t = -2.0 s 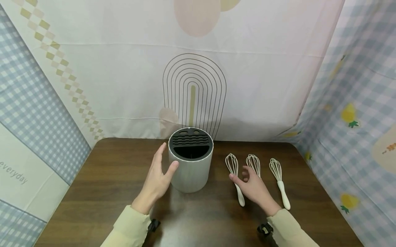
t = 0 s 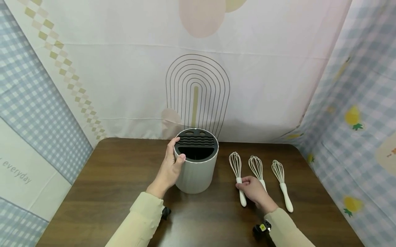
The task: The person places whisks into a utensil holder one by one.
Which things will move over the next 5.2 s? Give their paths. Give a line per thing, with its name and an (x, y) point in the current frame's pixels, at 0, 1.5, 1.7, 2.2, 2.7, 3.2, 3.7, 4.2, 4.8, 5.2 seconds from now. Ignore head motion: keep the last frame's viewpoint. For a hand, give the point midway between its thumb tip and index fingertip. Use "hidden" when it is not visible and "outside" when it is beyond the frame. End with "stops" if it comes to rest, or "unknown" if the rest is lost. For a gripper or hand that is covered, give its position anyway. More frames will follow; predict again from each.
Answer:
white whisk: (239, 179) (243, 138) (240, 137) (233, 134) (225, 133) (215, 137) (206, 141) (197, 148) (190, 156) (189, 158)
right hand: (240, 183) (241, 142) (238, 141) (231, 137) (223, 135) (215, 138) (205, 142) (198, 149) (195, 151) (201, 149)

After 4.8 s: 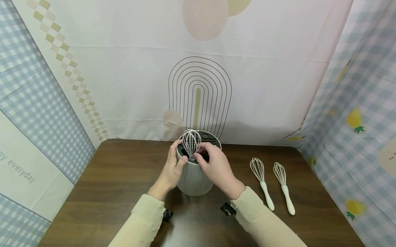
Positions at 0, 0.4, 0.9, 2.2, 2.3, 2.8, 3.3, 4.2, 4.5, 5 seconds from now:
white whisk: (262, 183) (262, 183) (262, 183) (262, 183) (262, 183) (263, 183) (262, 183) (261, 181) (260, 175) (256, 165)
right hand: (197, 152) (203, 150) (224, 151) (263, 177) (264, 179) (264, 184) (265, 186) (262, 186) (261, 178) (256, 167)

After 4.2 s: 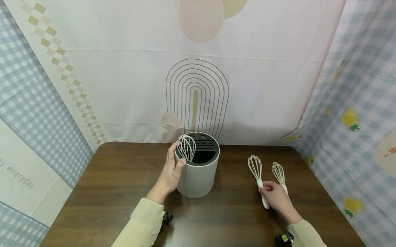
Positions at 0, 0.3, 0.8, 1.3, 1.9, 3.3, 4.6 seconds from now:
white whisk: (259, 181) (259, 174) (254, 164) (244, 155) (240, 148) (225, 135) (204, 150)
right hand: (261, 186) (260, 178) (255, 167) (244, 158) (239, 151) (224, 138) (208, 142)

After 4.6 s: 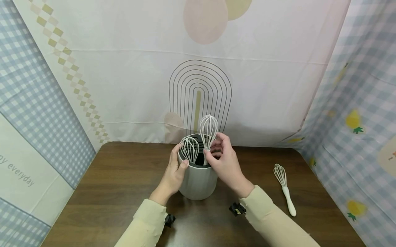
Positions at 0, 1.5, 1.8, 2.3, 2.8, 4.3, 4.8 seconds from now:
white whisk: (207, 150) (203, 164) stops
right hand: (211, 142) (216, 150) (226, 152) (238, 160) (260, 171) (287, 189) (285, 193)

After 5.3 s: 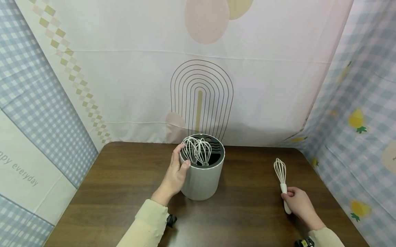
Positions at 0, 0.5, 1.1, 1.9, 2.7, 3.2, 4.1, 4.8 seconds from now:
white whisk: (283, 185) (278, 176) (272, 169) (261, 155) (245, 142) (235, 140) (222, 148) (221, 157)
right hand: (285, 192) (277, 182) (270, 174) (257, 160) (238, 147) (228, 143) (220, 144) (218, 149)

